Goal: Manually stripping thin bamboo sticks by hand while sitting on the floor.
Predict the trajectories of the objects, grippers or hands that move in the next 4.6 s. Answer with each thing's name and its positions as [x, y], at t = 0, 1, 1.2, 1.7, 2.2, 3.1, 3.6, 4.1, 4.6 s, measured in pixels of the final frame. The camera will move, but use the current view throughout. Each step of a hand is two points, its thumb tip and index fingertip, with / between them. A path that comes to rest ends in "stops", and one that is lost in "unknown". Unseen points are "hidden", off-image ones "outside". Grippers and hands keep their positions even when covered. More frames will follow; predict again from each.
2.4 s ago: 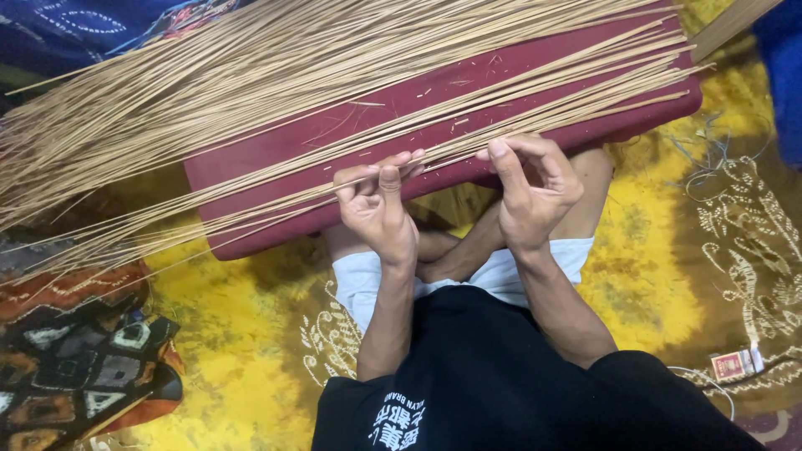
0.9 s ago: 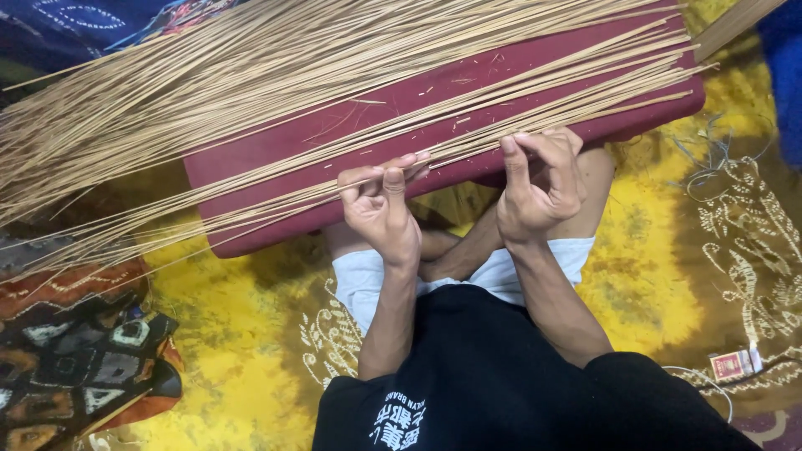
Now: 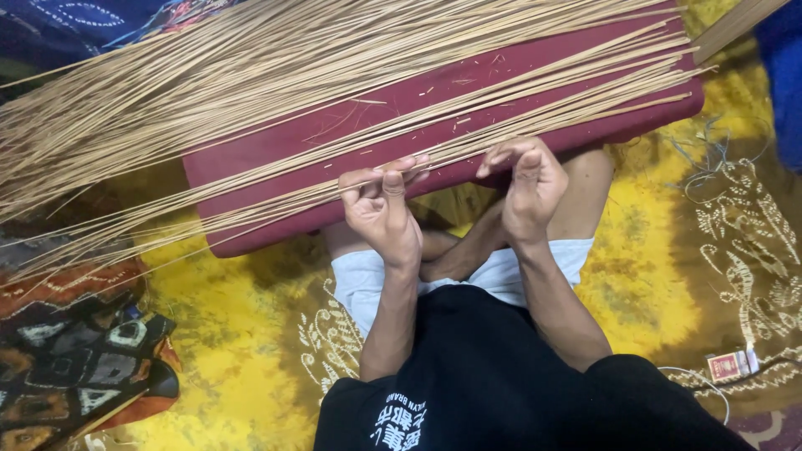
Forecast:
thin bamboo stick: [294, 200] [295, 195] [294, 194] [296, 182] [294, 181] [425, 111] [422, 117] hidden hidden
left hand: [388, 169]/[378, 174] [393, 164]/[384, 170] [397, 163]/[385, 168] [398, 158]/[388, 163] [399, 153]/[389, 158] [230, 169]/[242, 167] [259, 161]/[273, 176] [304, 163]/[284, 134] [305, 153]/[287, 134]
right hand: [539, 156]/[492, 167] [475, 188]/[474, 174] [472, 161]/[480, 151] [490, 156]/[478, 172] [465, 159]/[470, 149] [672, 23]/[684, 14] [652, 32]/[668, 38] [508, 112]/[501, 81] [504, 72]/[507, 62]

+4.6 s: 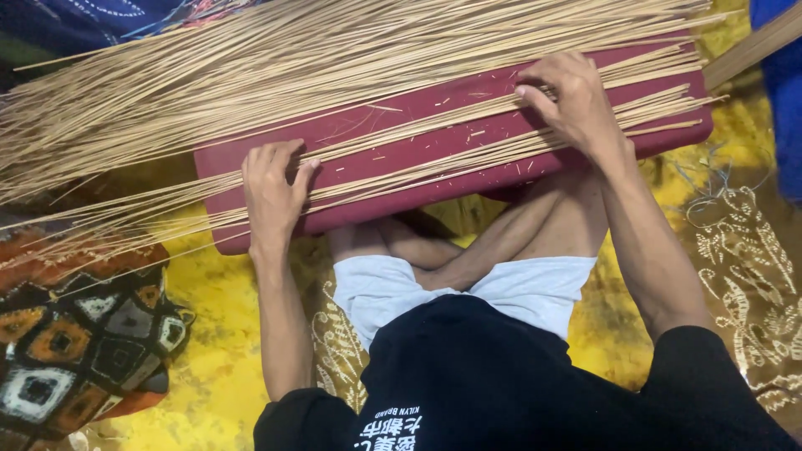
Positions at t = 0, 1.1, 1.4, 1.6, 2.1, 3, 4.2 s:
thin bamboo stick: hidden [477, 100] [467, 131] [457, 133] [447, 157] [447, 175] [429, 179]
left hand: [318, 161]/[301, 142] [254, 130]/[258, 131] [284, 141]/[301, 134] [264, 161]/[283, 151] [325, 177]/[339, 168] [371, 188]/[393, 184] [352, 175]/[370, 157]
right hand: [519, 92]/[523, 83] [628, 65]/[672, 75] [585, 86]/[585, 90] [578, 102]/[576, 112] [544, 123]/[534, 136] [545, 142]/[504, 126] [418, 206]/[416, 133]

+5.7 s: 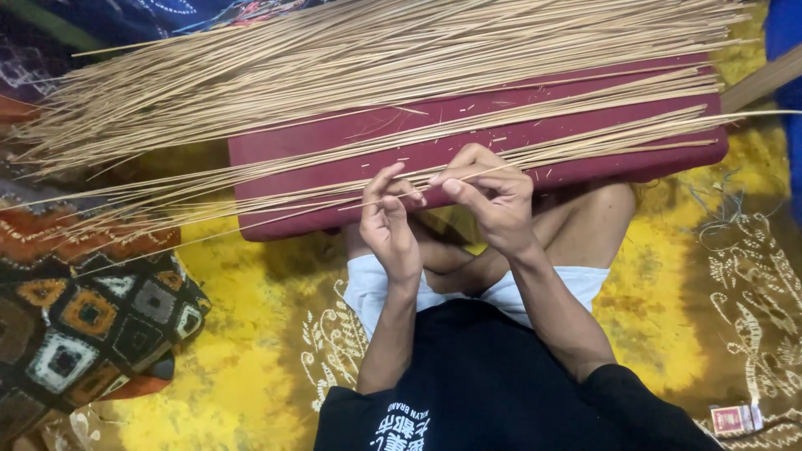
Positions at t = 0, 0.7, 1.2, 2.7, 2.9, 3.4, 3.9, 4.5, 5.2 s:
thin bamboo stick: [445, 183] [437, 184] [438, 181] [446, 177] [443, 178] [431, 180] [420, 192] [395, 189] [383, 191]
left hand: [390, 196]/[407, 172] [396, 188]/[415, 189] [380, 185]/[402, 187] [372, 178]/[387, 182] [379, 181]/[395, 182] [390, 179]/[416, 183] [387, 186]/[414, 190] [407, 176]/[412, 180] [404, 178]/[420, 183]
right hand: [445, 184]/[437, 186] [453, 180]/[450, 188] [480, 172]/[468, 183] [491, 166]/[488, 180] [487, 167]/[481, 177] [481, 179]/[474, 177] [479, 180]/[469, 185] [495, 167]/[483, 173] [483, 175]/[474, 171]

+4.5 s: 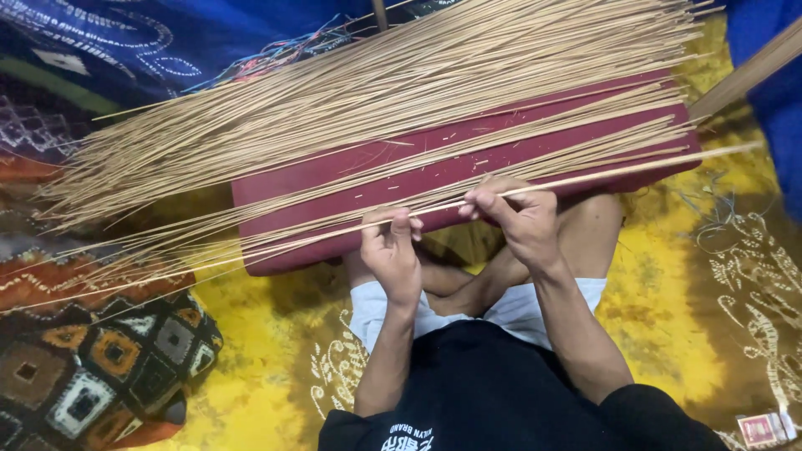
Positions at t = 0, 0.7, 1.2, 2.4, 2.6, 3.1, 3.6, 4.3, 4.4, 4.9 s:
thin bamboo stick: [388, 222] [377, 224] [377, 243] [356, 232] [354, 229] [332, 228] [340, 225] [342, 241] [341, 244] [334, 237]
left hand: [399, 208]/[404, 212] [395, 211]/[410, 214] [420, 223]/[428, 222] [384, 216]/[385, 215] [383, 216]/[387, 213] [376, 214]/[380, 209] [402, 209]/[405, 211] [398, 230]/[409, 230] [393, 232]/[404, 228] [407, 227]/[418, 227]
right hand: [479, 195]/[469, 201] [470, 203]/[461, 199] [482, 193]/[481, 213] [467, 236]/[462, 208] [488, 213]/[483, 203] [517, 186]/[495, 192] [519, 204]/[500, 207] [505, 223]/[497, 224] stops

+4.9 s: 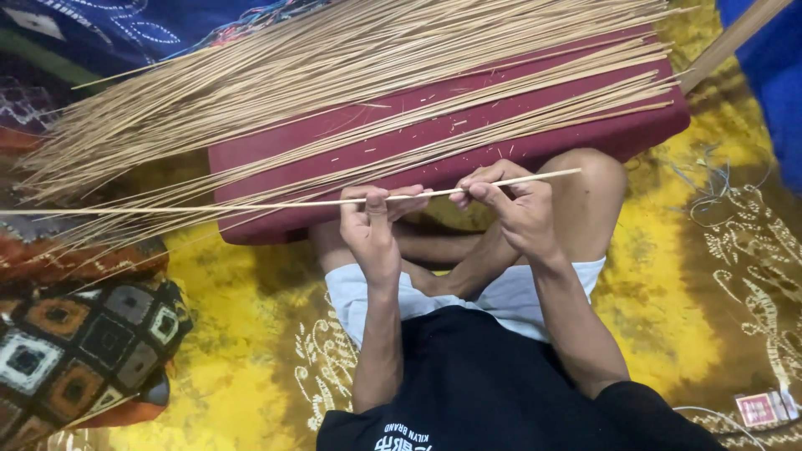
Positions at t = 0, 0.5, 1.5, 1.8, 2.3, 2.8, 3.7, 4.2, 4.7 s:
thin bamboo stick: [291, 205] [284, 212] [276, 207] [276, 210] [278, 214] [275, 216] [263, 232] [266, 208] [270, 199]
left hand: [366, 193]/[380, 195] [375, 190]/[377, 192] [403, 182]/[376, 191] [392, 182]/[371, 191] [389, 181]/[369, 188] [385, 182]/[365, 191] [392, 186]/[372, 197] [386, 180]/[370, 186] [416, 175]/[415, 178]
right hand: [470, 187]/[465, 188] [473, 180]/[462, 181] [499, 170]/[485, 175] [498, 168]/[491, 164] [560, 156]/[506, 153] [495, 165]/[487, 163] [482, 160]/[475, 170] [504, 160]/[485, 161] [483, 173]/[480, 183]

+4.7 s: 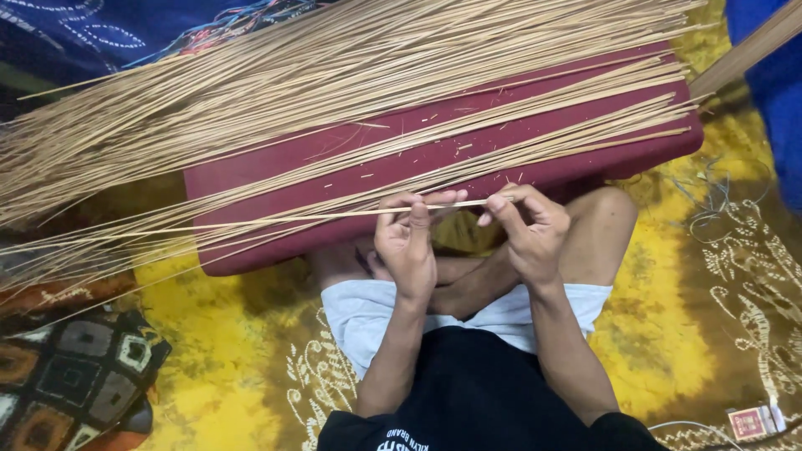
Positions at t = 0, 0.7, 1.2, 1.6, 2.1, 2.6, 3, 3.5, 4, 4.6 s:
thin bamboo stick: [263, 222] [325, 215] [396, 196] [413, 207] [403, 224] [402, 235] [400, 233] [399, 233] [397, 233] [398, 258]
left hand: [422, 199]/[420, 200] [364, 204]/[372, 197] [328, 207]/[337, 199] [368, 211]/[376, 205] [379, 221]/[389, 218] [417, 226]/[426, 225] [414, 227]/[423, 224] [406, 225]/[419, 223] [395, 228]/[406, 224] [432, 238]/[438, 241]
right hand: [490, 195]/[486, 205] [572, 169]/[554, 174] [576, 137]/[572, 140] [540, 165]/[548, 165] [487, 216]/[506, 206] [475, 207]/[472, 210] [456, 215]/[456, 219] [459, 221]/[460, 210] [442, 232]/[446, 227] [492, 194]/[487, 231]

